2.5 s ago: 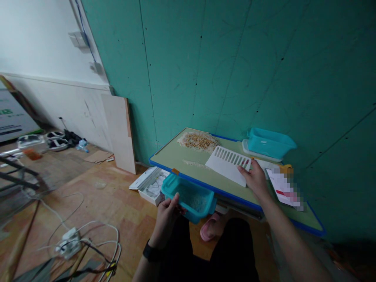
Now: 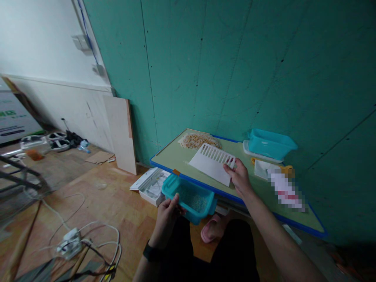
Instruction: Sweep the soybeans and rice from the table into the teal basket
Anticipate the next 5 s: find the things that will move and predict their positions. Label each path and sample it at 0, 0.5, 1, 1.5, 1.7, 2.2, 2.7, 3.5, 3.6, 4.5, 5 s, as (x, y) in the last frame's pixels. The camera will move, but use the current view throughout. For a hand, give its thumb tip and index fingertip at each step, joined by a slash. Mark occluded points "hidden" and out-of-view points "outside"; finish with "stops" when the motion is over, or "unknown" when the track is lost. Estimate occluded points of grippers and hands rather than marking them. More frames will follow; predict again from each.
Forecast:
white slotted plastic board: (213, 163) (220, 162) (209, 162) (201, 163) (200, 168) (202, 166) (202, 167) (210, 157) (210, 154) (208, 161) (208, 166)
right hand: (223, 164)/(227, 161) (229, 162)/(234, 160) (218, 163)/(223, 160) (210, 163)/(214, 159) (210, 166)/(214, 163) (211, 166)/(216, 163) (210, 166)/(216, 163) (218, 158)/(223, 156) (218, 154)/(222, 153) (217, 160)/(220, 158) (216, 165)/(220, 162)

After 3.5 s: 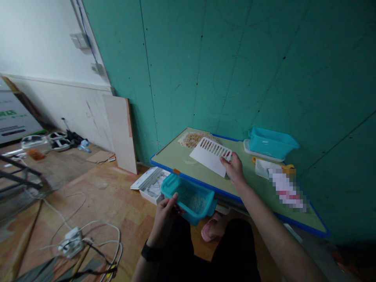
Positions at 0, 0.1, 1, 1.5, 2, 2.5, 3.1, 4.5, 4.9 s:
teal plastic basket: (189, 198) (188, 198) (187, 197) (186, 197) (186, 197) (186, 197) (181, 196) (178, 191) (178, 191)
white slotted plastic board: (211, 156) (211, 153) (209, 160) (209, 166) (203, 167) (203, 167) (201, 168) (189, 163) (191, 162)
left hand: (178, 193)/(176, 206) (177, 193)/(175, 206) (176, 194)/(176, 205) (176, 193)/(175, 205) (175, 194)/(175, 205) (175, 194)/(176, 205) (172, 193)/(172, 205) (168, 187)/(168, 199) (170, 186)/(168, 199)
right hand: (219, 157)/(224, 155) (219, 154)/(223, 152) (217, 159)/(221, 157) (217, 165)/(221, 161) (211, 166)/(215, 163) (211, 167)/(216, 164) (210, 166)/(215, 163) (197, 162)/(202, 160) (198, 161)/(203, 159)

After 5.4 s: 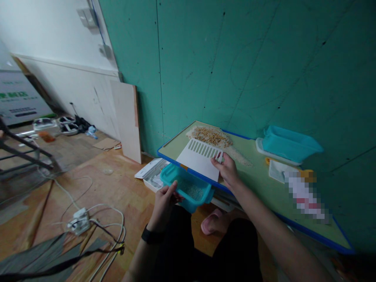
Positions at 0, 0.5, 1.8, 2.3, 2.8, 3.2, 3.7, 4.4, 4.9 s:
teal plastic basket: (187, 186) (187, 188) (193, 193) stops
white slotted plastic board: (200, 159) (199, 163) (270, 172) (251, 158) (235, 150) (225, 152) (225, 154) (219, 149) (216, 156)
left hand: (178, 182)/(176, 194) (177, 184)/(175, 195) (186, 190)/(183, 202) (185, 191)/(181, 202) (185, 191)/(181, 203) (185, 191)/(181, 204) stops
right hand: (210, 159)/(215, 156) (212, 163)/(217, 161) (281, 183)/(280, 188) (260, 167)/(259, 168) (243, 157)/(242, 156) (235, 159)/(234, 155) (237, 162)/(234, 161) (230, 154)/(229, 154) (229, 160)/(227, 162)

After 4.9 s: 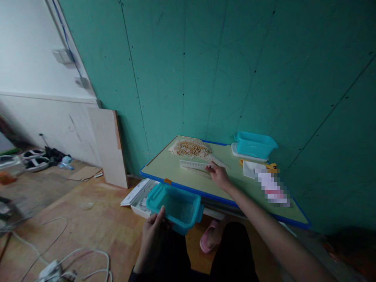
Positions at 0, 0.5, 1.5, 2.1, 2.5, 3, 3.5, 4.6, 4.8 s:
teal plastic basket: (175, 207) (175, 207) (183, 206) stops
white slotted plastic board: (195, 166) (196, 164) (228, 176) (219, 181) (229, 179) (209, 174) (201, 172) (194, 174) (193, 175)
left hand: (165, 206)/(164, 220) (165, 207)/(164, 221) (175, 206)/(172, 220) (178, 206)/(175, 219) (176, 208)/(174, 221) (174, 203)/(173, 217) (174, 202)/(173, 216) unknown
right hand: (207, 168)/(206, 170) (206, 166)/(206, 167) (239, 184)/(237, 185) (235, 188)/(230, 188) (241, 184)/(240, 186) (219, 176)/(220, 180) (210, 173)/(211, 176) (204, 173)/(206, 177) (203, 173)/(205, 177)

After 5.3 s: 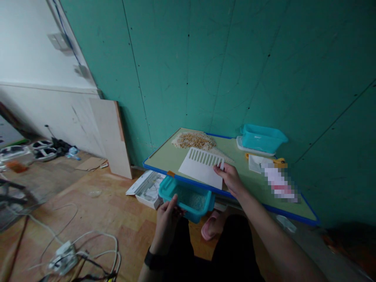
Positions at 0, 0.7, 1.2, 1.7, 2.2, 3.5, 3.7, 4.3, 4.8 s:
white slotted plastic board: (201, 167) (226, 165) (202, 162) (194, 165) (194, 164) (200, 170) (202, 171) (233, 168) (211, 161)
right hand: (213, 166)/(214, 169) (236, 167)/(236, 168) (212, 162)/(213, 164) (204, 163)/(207, 167) (203, 163)/(206, 167) (210, 170)/(211, 172) (213, 171)/(213, 173) (243, 171)/(243, 170) (220, 162)/(221, 163)

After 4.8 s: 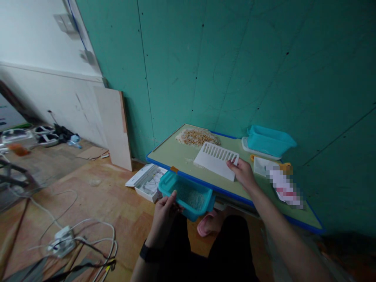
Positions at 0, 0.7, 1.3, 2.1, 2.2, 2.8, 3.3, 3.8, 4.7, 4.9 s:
white slotted plastic board: (217, 160) (201, 164) (200, 165) (229, 155) (229, 157) (200, 153) (188, 160) (191, 157) (189, 162) (190, 165)
left hand: (177, 192)/(174, 204) (176, 191)/(174, 205) (176, 191)/(174, 204) (174, 191)/(173, 204) (174, 192)/(173, 204) (170, 190)/(168, 203) stops
right hand: (227, 162)/(227, 163) (210, 164)/(212, 167) (210, 165)/(212, 167) (238, 158)/(239, 159) (238, 158)/(239, 160) (208, 153)/(210, 155) (197, 159)/(200, 163) (199, 158)/(202, 161) (197, 162)/(201, 165) (200, 164)/(203, 166)

